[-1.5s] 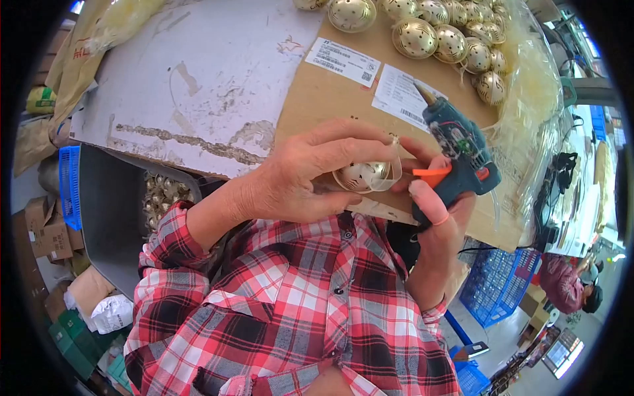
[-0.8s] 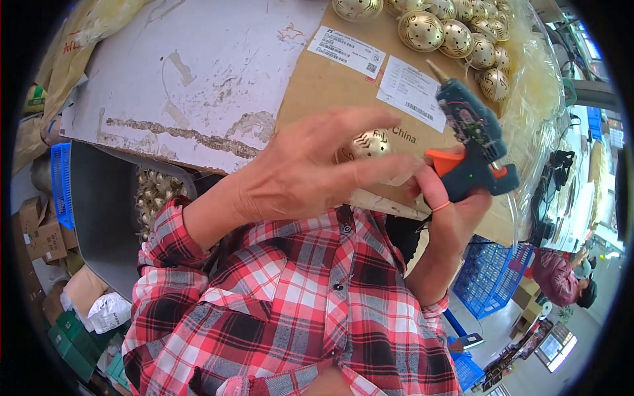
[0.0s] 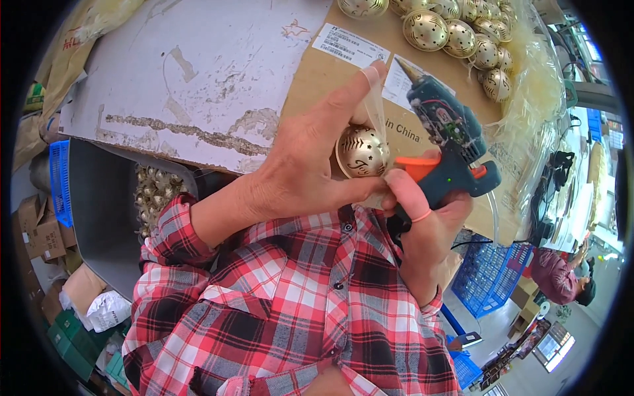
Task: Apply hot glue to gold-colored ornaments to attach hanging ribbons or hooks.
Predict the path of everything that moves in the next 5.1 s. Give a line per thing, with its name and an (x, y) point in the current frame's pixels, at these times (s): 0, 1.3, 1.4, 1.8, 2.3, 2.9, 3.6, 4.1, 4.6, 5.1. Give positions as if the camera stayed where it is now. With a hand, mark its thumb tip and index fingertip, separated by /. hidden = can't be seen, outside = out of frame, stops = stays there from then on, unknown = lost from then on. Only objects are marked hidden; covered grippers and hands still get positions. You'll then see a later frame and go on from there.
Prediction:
teal hot glue gun: (448, 134) (427, 175) (428, 172) (418, 174) (497, 160) (469, 135) (508, 158) (517, 153) (495, 183) (516, 183)
gold bell ornament: (362, 152) (343, 146) (343, 145) (343, 147) (342, 143) (356, 128) (364, 147) (386, 183) (417, 193) (419, 199)
sheer cream ribbon bow: hidden hidden hidden hidden hidden hidden (445, 130) (445, 130) (439, 165) (449, 170)
left hand: (376, 180)/(376, 76) (356, 182)/(344, 54) (357, 184)/(346, 55) (350, 188)/(342, 59) (350, 182)/(319, 48) (366, 167)/(338, 47) (364, 184)/(365, 73) (383, 229)/(395, 96) (423, 234)/(424, 112) (424, 239)/(431, 119)
right hand: (396, 171)/(421, 151) (418, 209)/(416, 177) (418, 208)/(414, 178) (407, 207)/(402, 199) (460, 174)/(476, 163) (442, 160)/(457, 134) (462, 157)/(475, 151) (456, 162)/(478, 157) (437, 186)/(458, 184) (443, 188)/(476, 175)

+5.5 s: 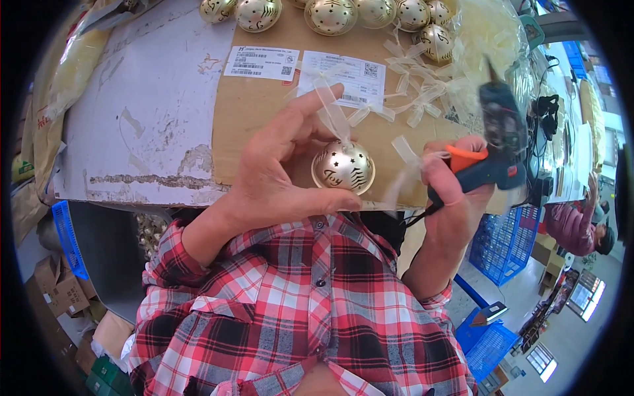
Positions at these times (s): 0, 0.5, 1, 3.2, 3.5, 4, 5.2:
teal hot glue gun: (501, 137) (475, 146) (468, 133) (412, 139) (401, 140) (428, 142) (408, 141)
gold bell ornament: (331, 14) (331, 14) (331, 14) (331, 14) (331, 14) (331, 14) (313, 17)
sheer cream ribbon bow: (412, 166) (362, 167) (358, 161) hidden hidden hidden hidden
left hand: (353, 204)/(337, 90) (368, 199)/(350, 89) (365, 202)/(347, 95) (84, 194)/(80, 186) (105, 225)/(106, 232) (113, 149)/(114, 146) (296, 33)/outside
right hand: (434, 168)/(455, 153) (379, 171)/(419, 158) (387, 157)/(413, 149) (407, 179)/(401, 152) (389, 183)/(384, 155) (411, 170)/(404, 162) (398, 186)/(401, 153)

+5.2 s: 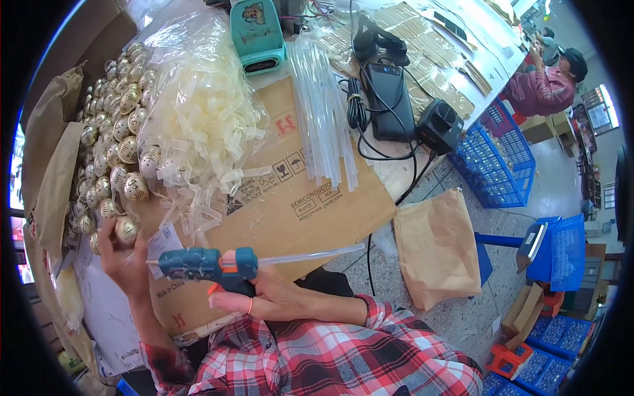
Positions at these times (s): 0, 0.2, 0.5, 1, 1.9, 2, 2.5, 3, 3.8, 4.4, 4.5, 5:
teal hot glue gun: (208, 266) (231, 252) (272, 209) (270, 197) (280, 188) (283, 190) (256, 247) (265, 233) (243, 246) (258, 269) stops
gold bell ornament: (125, 231) (145, 290) (191, 281) (201, 288) (208, 287) (208, 286) (196, 296) (194, 291) (189, 301) stops
left hand: (134, 237)/(113, 220) (147, 297)/(132, 263) (212, 298)/(193, 245) (225, 299)/(197, 267) (228, 300)/(221, 277) (229, 301)/(225, 275) (226, 302)/(191, 264) (225, 288)/(159, 253) (221, 309)/(159, 261) (218, 303)/(148, 261) stops
right hand: (220, 304)/(210, 278) (223, 294)/(215, 252) (251, 262)/(257, 230) (253, 244)/(259, 220) (259, 237)/(268, 207) (261, 245)/(270, 211) (242, 291)/(241, 257) (250, 276)/(257, 256) (243, 290)/(247, 264) (265, 298)/(261, 275) stops

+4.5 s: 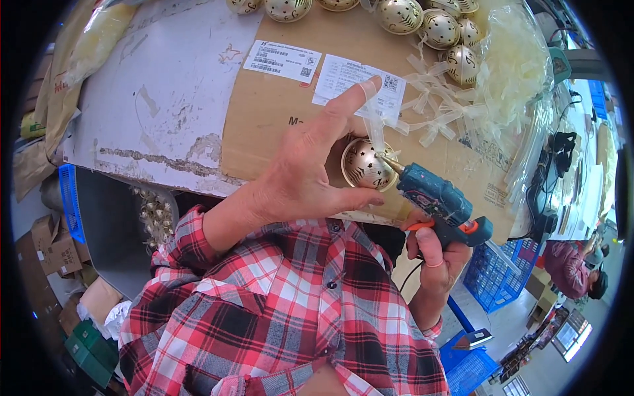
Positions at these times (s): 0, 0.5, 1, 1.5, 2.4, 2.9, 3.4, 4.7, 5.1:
teal hot glue gun: (440, 200) (441, 201) (442, 199) (505, 179) (492, 176) (494, 182) (494, 174) (493, 173) (453, 157)
gold bell ornament: (369, 164) (369, 165) (365, 166) (361, 153) (352, 187) (364, 208) (372, 177) (184, 128) hidden
sheer cream ribbon bow: hidden hidden hidden hidden (382, 168) (392, 186) (384, 193) hidden hidden
left hand: (375, 191)/(376, 82) (378, 193)/(376, 85) (372, 191)/(371, 89) (358, 181)/(393, 83) (362, 228)/(375, 101) (361, 253)/(385, 112) (382, 203)/(389, 107) (192, 135)/(154, 92) (122, 191)/(119, 196)
right hand: (424, 229)/(426, 205) (425, 230)/(428, 206) (432, 228)/(432, 207) (460, 194)/(467, 183) (427, 191)/(448, 180) (417, 199)/(450, 182) (405, 201)/(438, 186) (475, 196)/(464, 180) (422, 189)/(433, 173)

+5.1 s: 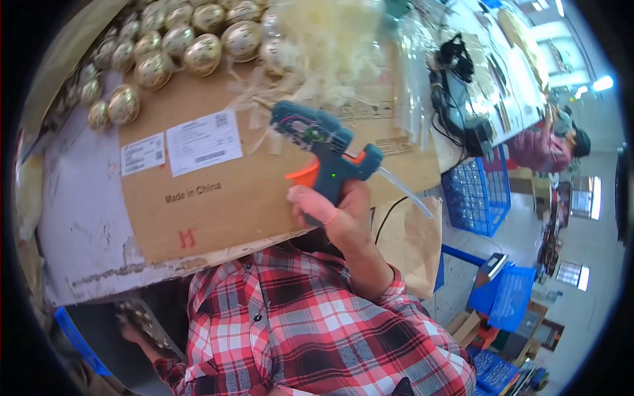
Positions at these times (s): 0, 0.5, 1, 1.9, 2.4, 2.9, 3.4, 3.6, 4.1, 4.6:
teal hot glue gun: (319, 144) (316, 142) (313, 143) (370, 143) (347, 137) (278, 160) (320, 153) (298, 148) (305, 149) (308, 155)
gold bell ornament: (202, 55) (202, 55) (202, 55) (231, 183) (222, 215) (222, 216) (231, 218) stops
gold bell ornament: hidden hidden hidden (254, 135) (222, 113) stops
left hand: (111, 309)/(111, 315) (134, 305)/(135, 308) (172, 122)/(171, 61) (243, 206)/(223, 159) (240, 225)/(213, 185) (242, 230)/(222, 203) (252, 227)/(237, 184) (261, 230)/(217, 165) (266, 235)/(202, 153) (265, 232)/(202, 154)
right hand: (302, 190)/(311, 168) (293, 193)/(298, 178) (291, 191)/(300, 171) (318, 187)/(332, 169) (296, 180)/(318, 146) (268, 206)/(275, 167) (281, 218)/(297, 184) (269, 209)/(285, 181) (281, 211)/(289, 186) (265, 211)/(275, 184)

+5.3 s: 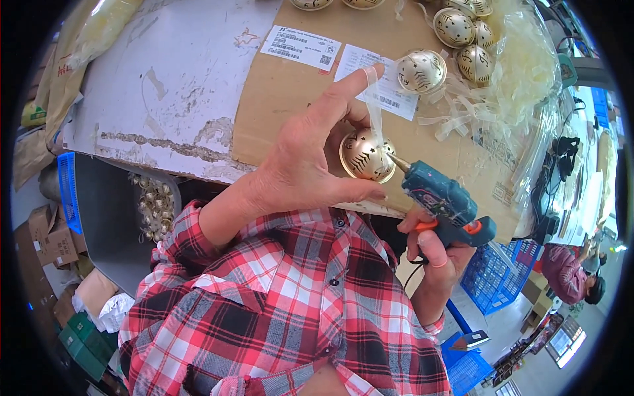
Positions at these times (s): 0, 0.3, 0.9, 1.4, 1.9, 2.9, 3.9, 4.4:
teal hot glue gun: (443, 200) (440, 193) (439, 191) (437, 191) (473, 195) (512, 147) (506, 165) (499, 165)
gold bell ornament: (368, 156) (366, 156) (365, 155) (364, 156) (356, 157) (358, 168) (405, 199) (404, 211)
sheer cream ribbon bow: hidden hidden hidden hidden hidden (439, 130) (434, 169) (431, 170)
left hand: (379, 191)/(370, 73) (375, 189)/(371, 72) (372, 187)/(365, 72) (366, 189)/(364, 72) (358, 192)/(356, 70) (357, 202)/(358, 83) (391, 241)/(445, 130) (396, 246)/(438, 127)
right hand: (426, 232)/(426, 200) (421, 226)/(423, 195) (421, 223)/(424, 196) (421, 227)/(423, 197) (443, 221)/(447, 204) (474, 164)/(485, 143) (449, 188)/(476, 172) (449, 182)/(467, 163)

